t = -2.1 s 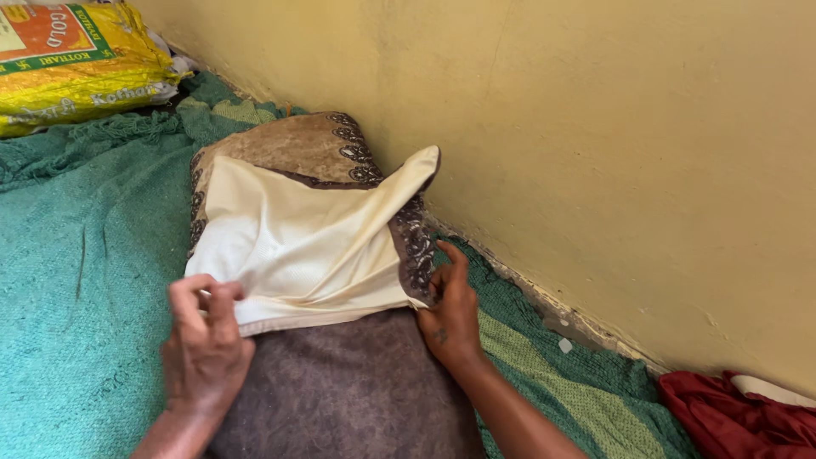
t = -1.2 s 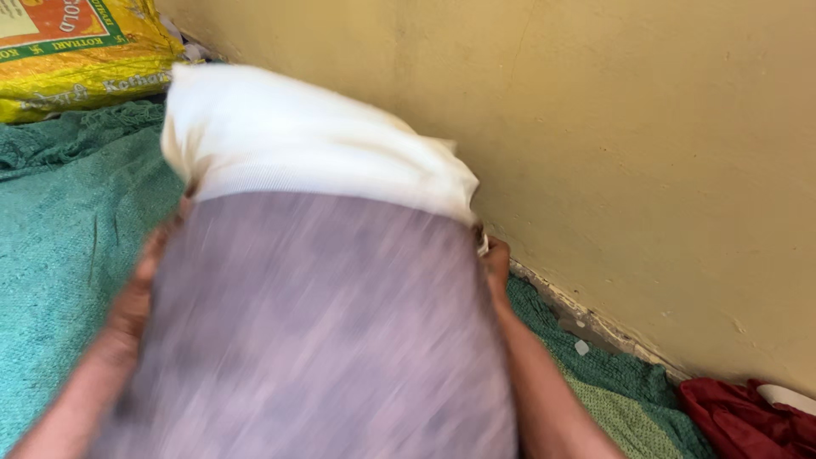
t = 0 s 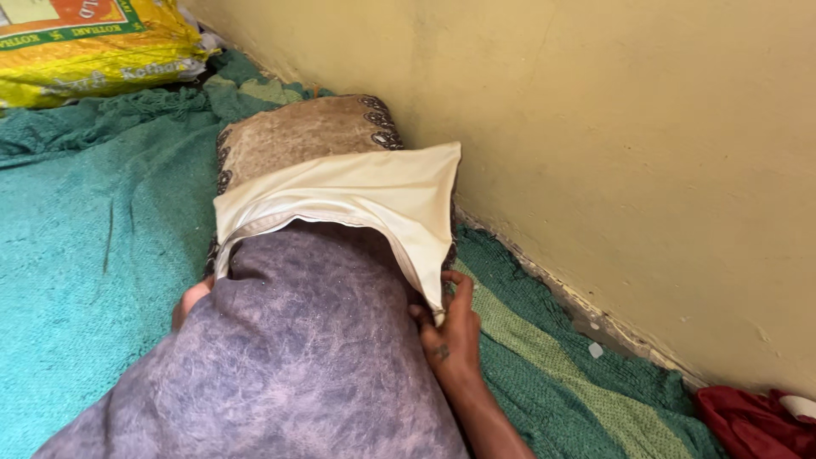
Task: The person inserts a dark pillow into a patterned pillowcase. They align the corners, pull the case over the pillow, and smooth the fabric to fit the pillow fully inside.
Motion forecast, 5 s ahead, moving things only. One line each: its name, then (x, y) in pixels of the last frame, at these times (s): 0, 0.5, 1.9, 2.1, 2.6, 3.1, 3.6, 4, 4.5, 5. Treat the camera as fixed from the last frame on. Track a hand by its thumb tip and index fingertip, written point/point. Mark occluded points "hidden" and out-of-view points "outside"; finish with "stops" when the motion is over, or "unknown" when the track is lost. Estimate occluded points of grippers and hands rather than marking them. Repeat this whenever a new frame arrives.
dark purple-gray pillow: (312, 338) (332, 367) (327, 394) (311, 393) (355, 299) (350, 336) (397, 357) (391, 353) (353, 368) (343, 396)
patterned brown and cream pillowcase: (344, 194) (332, 229) (331, 255) (322, 258) (384, 45) (427, 242) (439, 237) (425, 237) (429, 246) (440, 259)
left hand: (228, 275)/(232, 271) (275, 327)/(247, 287) (268, 357)/(234, 341) (261, 344)/(248, 339) (346, 235)/(244, 179) (475, 413)/(460, 362) (349, 294)/(322, 256) (332, 287)/(333, 250) (313, 240)/(281, 245) (360, 340)/(339, 259)
right hand: (415, 304)/(445, 274) (439, 291)/(432, 268) (354, 326)/(343, 281) (333, 291)/(346, 265) (433, 185)/(451, 161) (503, 320)/(499, 294) (435, 299)/(472, 233) (462, 289)/(447, 245) (404, 323)/(370, 284) (373, 363)/(363, 290)

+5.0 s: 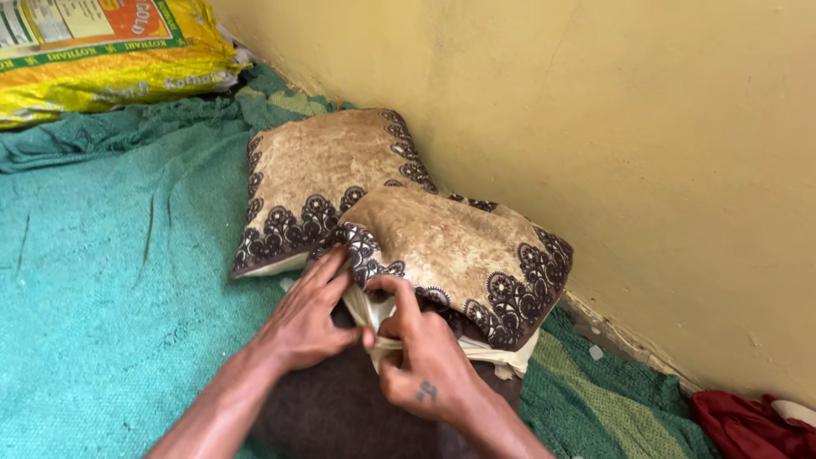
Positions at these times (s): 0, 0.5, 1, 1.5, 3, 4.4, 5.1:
dark purple-gray pillow: (354, 382) (347, 370) (387, 373) (412, 374) (423, 349) (361, 324) (363, 325)
patterned brown and cream pillowcase: (446, 261) (419, 263) (419, 259) (420, 259) (420, 240) (377, 243) (386, 236)
left hand: (370, 335)/(354, 259) (295, 288)/(286, 261) (304, 311)/(309, 285) (326, 318)/(320, 302) (311, 299)/(325, 279) (242, 304)/(252, 295) (297, 281)/(310, 275)
right hand: (384, 350)/(378, 285) (378, 387)/(380, 319) (479, 368)/(465, 300) (513, 365)/(533, 288) (535, 292)/(582, 248) (495, 298)/(513, 297) (523, 351)/(518, 334)

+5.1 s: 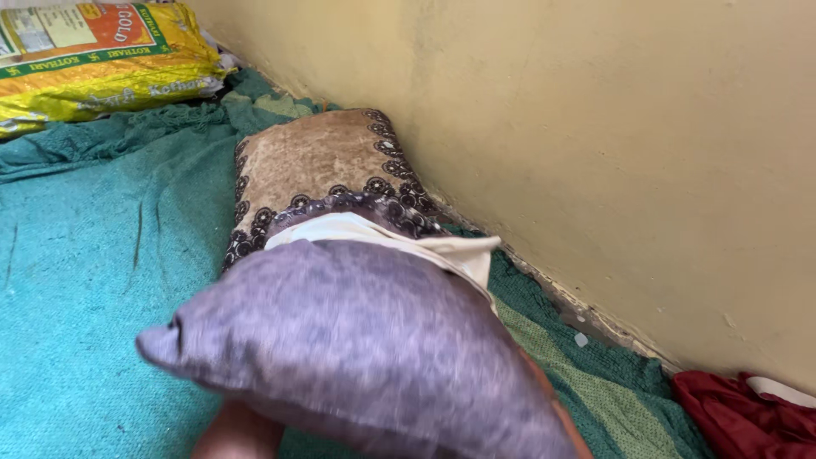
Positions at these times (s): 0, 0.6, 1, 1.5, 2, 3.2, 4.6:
dark purple-gray pillow: (357, 319) (395, 258) (396, 265) (364, 331) (361, 353) (337, 426) (393, 381)
patterned brown and cream pillowcase: (376, 232) (421, 192) (420, 198) (371, 238) (365, 255) (360, 320) (389, 259)
left hand: (291, 278)/(303, 272) (309, 284)/(323, 290) (304, 284)/(301, 281) (293, 288)/(274, 269) (280, 313)/(282, 280) outside/(282, 382) (304, 365)/(316, 330)
right hand: (513, 338)/(508, 323) (500, 295)/(500, 286) (515, 296)/(500, 289) (487, 344)/(492, 316) (485, 333)/(483, 285) (401, 418)/(360, 351) (464, 326)/(501, 281)

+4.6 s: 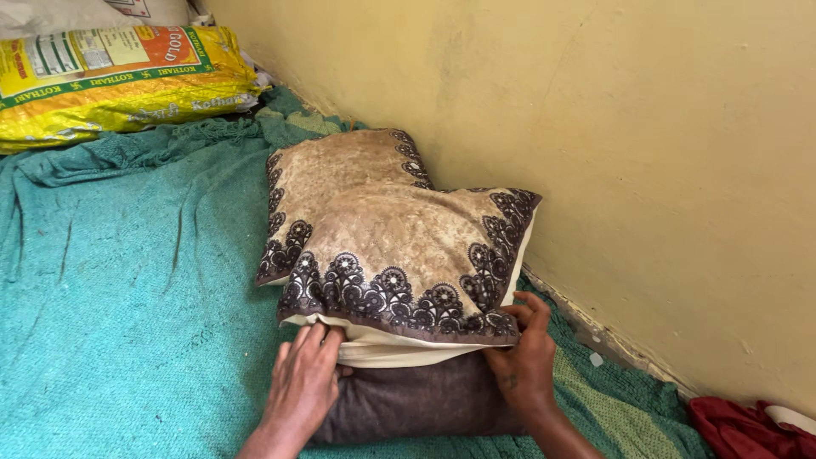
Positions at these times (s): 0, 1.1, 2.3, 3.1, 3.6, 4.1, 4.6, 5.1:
dark purple-gray pillow: (408, 385) (403, 373) (459, 332) (438, 305) (399, 296) (425, 347) (426, 358) (397, 380)
patterned brown and cream pillowcase: (408, 268) (406, 268) (447, 247) (414, 220) (407, 216) (424, 256) (408, 263) (427, 272)
left hand: (324, 366)/(336, 332) (311, 359)/(308, 313) (373, 341)/(381, 300) (340, 248)/(346, 249) (294, 259)/(317, 247) (337, 351)/(338, 307) (340, 337)/(345, 310) (373, 355)/(370, 308)
right hand: (478, 336)/(515, 294) (515, 398)/(476, 310) (558, 283)/(574, 262) (514, 312)/(529, 270) (515, 283)/(532, 279) (527, 291)/(547, 280) (489, 335)/(498, 284) (410, 400)/(422, 304)

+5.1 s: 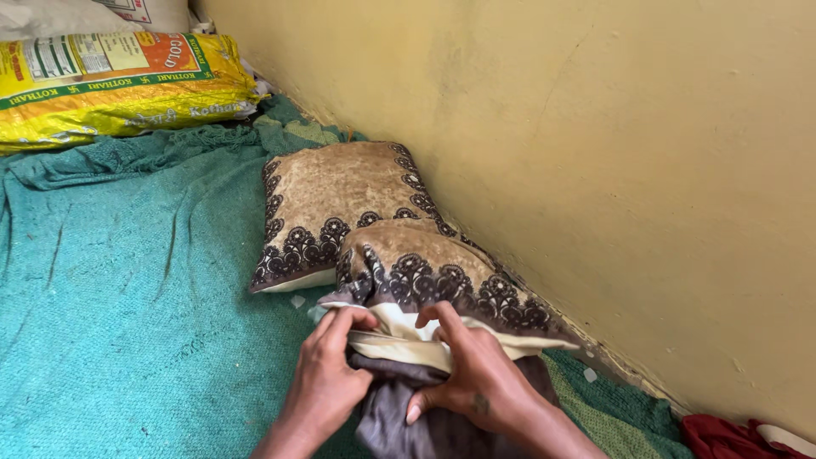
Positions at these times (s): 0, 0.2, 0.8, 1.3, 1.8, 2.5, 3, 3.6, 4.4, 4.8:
dark purple-gray pillow: (395, 395) (401, 396) (414, 388) (478, 342) (502, 355) (461, 402) (426, 391) (414, 379) (396, 415) (395, 417)
patterned brown and cream pillowcase: (427, 287) (426, 291) (419, 287) (461, 243) (432, 224) (379, 298) (392, 296) (396, 271) (390, 315) (392, 315)
left hand: (371, 369)/(370, 321) (365, 416)/(355, 334) (359, 368)/(348, 332) (420, 273)/(415, 265) (474, 232)/(485, 231) (455, 342)/(461, 323) (343, 350)/(341, 319) (378, 327)/(387, 302) (315, 399)/(294, 366) (316, 397)/(318, 353)
right hand: (408, 417)/(422, 319) (418, 406)/(419, 331) (456, 347)/(456, 312) (512, 281)/(526, 250) (508, 348)/(509, 323) (476, 341)/(485, 281) (497, 343)/(501, 304) (446, 338)/(450, 301) (470, 405)/(459, 364) (474, 409)/(450, 376)

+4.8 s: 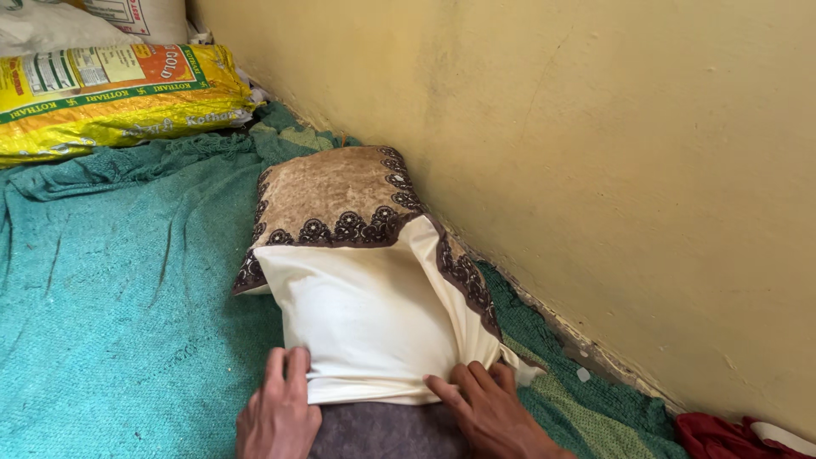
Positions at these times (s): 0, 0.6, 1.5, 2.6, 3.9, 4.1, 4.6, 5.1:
dark purple-gray pillow: (380, 421) (410, 411) (343, 357) (351, 366) (367, 331) (374, 327) (377, 363) (412, 325)
patterned brown and cream pillowcase: (376, 319) (378, 315) (371, 270) (376, 283) (387, 260) (382, 258) (377, 276) (380, 248)
left hand: (301, 402)/(303, 358) (307, 410)/(312, 361) (429, 359)/(432, 313) (445, 439)/(428, 353) (478, 340)/(483, 293) (487, 348)/(478, 297) (292, 351)/(270, 348) (363, 383)/(353, 325)
right hand: (460, 411)/(435, 378) (486, 368)/(494, 319) (479, 357)/(485, 316) (457, 386)/(495, 343) (456, 363)/(468, 346) (479, 371)/(505, 357) (434, 415)/(463, 399) (440, 395)/(456, 380)

